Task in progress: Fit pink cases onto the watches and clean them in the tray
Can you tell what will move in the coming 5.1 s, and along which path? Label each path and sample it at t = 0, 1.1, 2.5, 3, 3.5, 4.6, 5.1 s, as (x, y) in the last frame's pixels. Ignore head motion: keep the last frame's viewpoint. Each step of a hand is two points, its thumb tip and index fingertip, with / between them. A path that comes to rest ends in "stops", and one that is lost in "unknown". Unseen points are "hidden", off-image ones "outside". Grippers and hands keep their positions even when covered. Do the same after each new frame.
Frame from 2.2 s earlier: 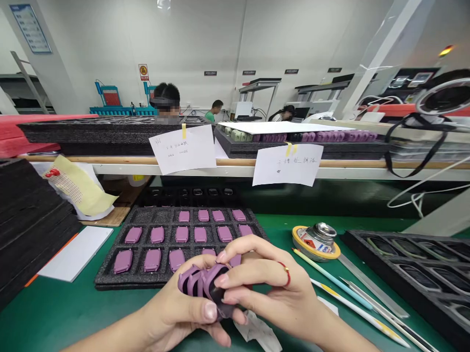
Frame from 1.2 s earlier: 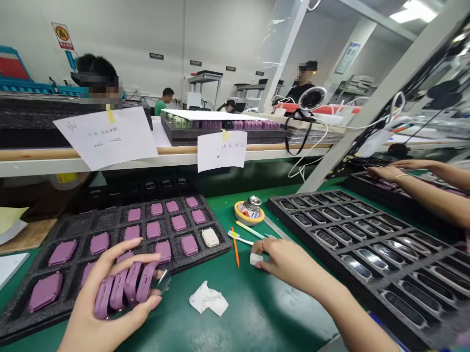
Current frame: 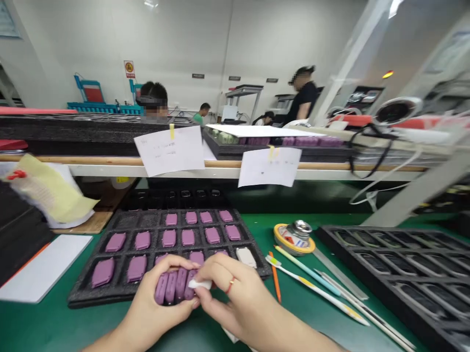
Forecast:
purple smartwatch: (190, 285) (194, 284) hidden hidden (190, 274) (194, 281) (196, 282)
purple smartwatch: (181, 285) (185, 284) hidden hidden (180, 274) (184, 281) (186, 283)
purple smartwatch: (171, 286) (176, 286) hidden hidden (172, 275) (174, 283) (177, 285)
purple smartwatch: (161, 288) (168, 286) hidden hidden (164, 274) (166, 281) (168, 284)
small folded white wipe: (200, 285) (204, 271) (195, 267) (194, 269) (200, 261) (203, 267) (204, 265)
right hand: (199, 286)/(195, 288) (204, 269)/(199, 271) (190, 273)/(192, 268) (191, 273)/(192, 267) (200, 262)/(197, 260) (201, 263)/(201, 269) (203, 261)/(202, 266)

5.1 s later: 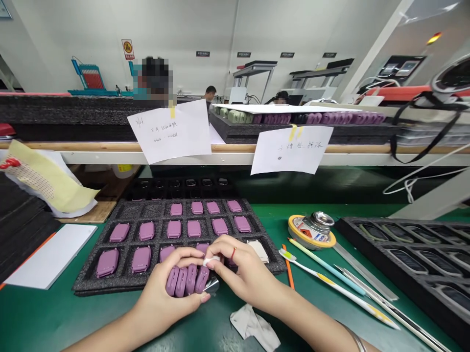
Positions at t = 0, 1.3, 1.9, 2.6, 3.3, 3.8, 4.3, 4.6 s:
purple smartwatch: (202, 280) (201, 274) (197, 274) (199, 269) (193, 271) (200, 278) (207, 297) (206, 311)
purple smartwatch: (191, 280) (189, 277) (190, 278) (191, 275) (183, 275) (189, 279) (194, 303) (191, 318)
purple smartwatch: (181, 282) (179, 283) (183, 285) (183, 282) (172, 281) (177, 283) (181, 310) (176, 324)
purple smartwatch: (172, 281) (168, 287) (174, 292) (175, 290) (161, 287) (166, 283) (168, 313) (162, 327)
small folded white wipe: (211, 261) (223, 255) (204, 273) (206, 272) (249, 261) (313, 306) stops
white and yellow toothbrush: (336, 287) (336, 287) (336, 287) (336, 287) (336, 287) (333, 280) (274, 347) (266, 339)
left hand: (205, 292)/(201, 258) (198, 282)/(195, 260) (194, 277)/(195, 263) (194, 272)/(193, 257) (191, 276)/(190, 257) (205, 288)/(193, 258) (202, 312)/(203, 271) (206, 327)/(202, 282)
right hand: (209, 257)/(208, 263) (221, 249)/(224, 256) (206, 268)/(212, 280) (207, 265)/(212, 279) (245, 253)/(258, 267) (323, 273)/(324, 277) (281, 323)/(260, 311) (275, 317)/(258, 305)

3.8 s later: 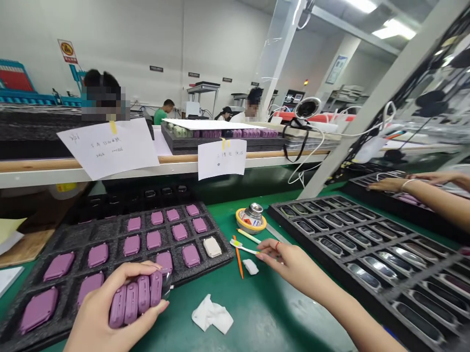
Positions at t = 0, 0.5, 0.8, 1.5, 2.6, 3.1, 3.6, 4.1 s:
purple smartwatch: (156, 288) (160, 303) (158, 316) (156, 330) (149, 322) (161, 320) (158, 308) (167, 308)
purple smartwatch: (144, 293) (147, 314) (143, 329) (139, 339) (131, 337) (145, 332) (143, 320) (153, 311)
purple smartwatch: (131, 301) (134, 326) (127, 341) (121, 351) outside (128, 345) (128, 332) (138, 315)
purple smartwatch: (117, 306) (119, 335) (109, 351) outside outside outside (113, 343) (123, 320)
white and yellow toothbrush: (263, 255) (217, 322) (208, 314) (240, 251) (254, 272) stops
left hand: (160, 296)/(149, 271) (158, 320)/(153, 279) (161, 333)/(151, 288) outside/(154, 298) outside/(145, 306) outside/(160, 295) outside/(154, 280) outside/(166, 271)
right hand: (258, 252)/(259, 255) (223, 302)/(210, 299) (216, 297)/(207, 294) (239, 259)/(239, 263) outside/(130, 255) outside/(133, 254) outside/(130, 257) outside/(146, 231)

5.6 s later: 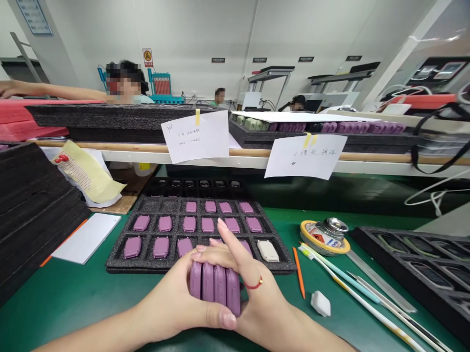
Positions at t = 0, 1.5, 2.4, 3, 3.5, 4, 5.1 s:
purple smartwatch: (233, 290) (213, 278) (212, 279) (214, 278) (216, 272) (238, 222) (226, 232)
purple smartwatch: (220, 286) (198, 280) (198, 283) (197, 272) (199, 260) (206, 275) (211, 281)
purple smartwatch: (208, 283) (189, 280) (189, 285) (189, 275) (190, 258) (196, 278) (195, 285)
purple smartwatch: (195, 281) (181, 278) (181, 285) (181, 275) (182, 261) (188, 277) (185, 287)
left hand: (243, 324)/(228, 263) (198, 265)/(223, 261) (199, 264)/(219, 261) (201, 255)/(209, 254) (211, 258)/(207, 250) (215, 259)/(217, 265) (205, 246)/(219, 266)
right hand: (200, 304)/(219, 226) (228, 286)/(234, 246) (230, 319)/(208, 316) (221, 296)/(213, 251) (224, 281)/(209, 255) (239, 228)/(236, 212) (223, 261)/(226, 270)

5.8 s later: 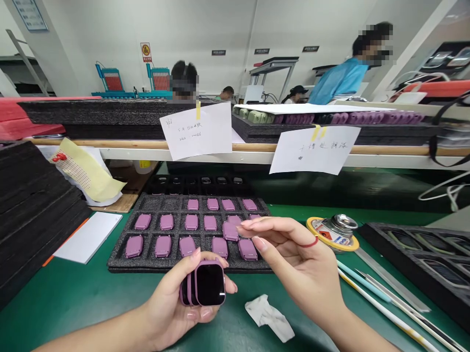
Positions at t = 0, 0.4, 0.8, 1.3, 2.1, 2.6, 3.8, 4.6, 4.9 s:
purple smartwatch: (210, 284) (210, 285) (210, 284) (211, 284) (232, 237) (231, 229) stops
purple smartwatch: (193, 287) (193, 288) (194, 288) (197, 289) (200, 273) (207, 272) (210, 278) stops
purple smartwatch: (184, 289) (184, 290) (185, 290) (188, 292) (190, 280) (192, 278) (191, 286) stops
left hand: (205, 245)/(223, 264) (204, 246)/(223, 266) (205, 247)/(222, 268) (207, 252)/(219, 273) (209, 249)/(213, 259) (204, 242)/(223, 263) (202, 242)/(227, 262) (201, 241)/(221, 266) (200, 243)/(221, 263)
right hand: (254, 236)/(252, 230) (253, 245)/(248, 236) (237, 303)/(217, 297) (205, 315)/(204, 263) (231, 249)/(228, 223) (228, 241)/(229, 218) (249, 238)/(246, 237) (241, 294)/(216, 286) (224, 301)/(204, 299)

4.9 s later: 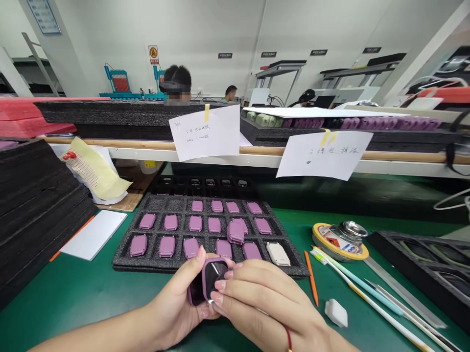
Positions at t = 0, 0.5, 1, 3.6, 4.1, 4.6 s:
purple smartwatch: (215, 280) (216, 284) (215, 281) (236, 227) stops
purple smartwatch: (197, 288) (201, 291) (194, 288) (213, 279) stops
clear protective film: hidden hidden hidden hidden (238, 237) (214, 282)
left hand: (206, 244)/(227, 266) (216, 255)/(225, 276) (208, 243)/(228, 277) (204, 239)/(229, 264) stops
right hand: (231, 304)/(211, 301) (207, 305)/(207, 257) (217, 300)/(214, 256) unknown

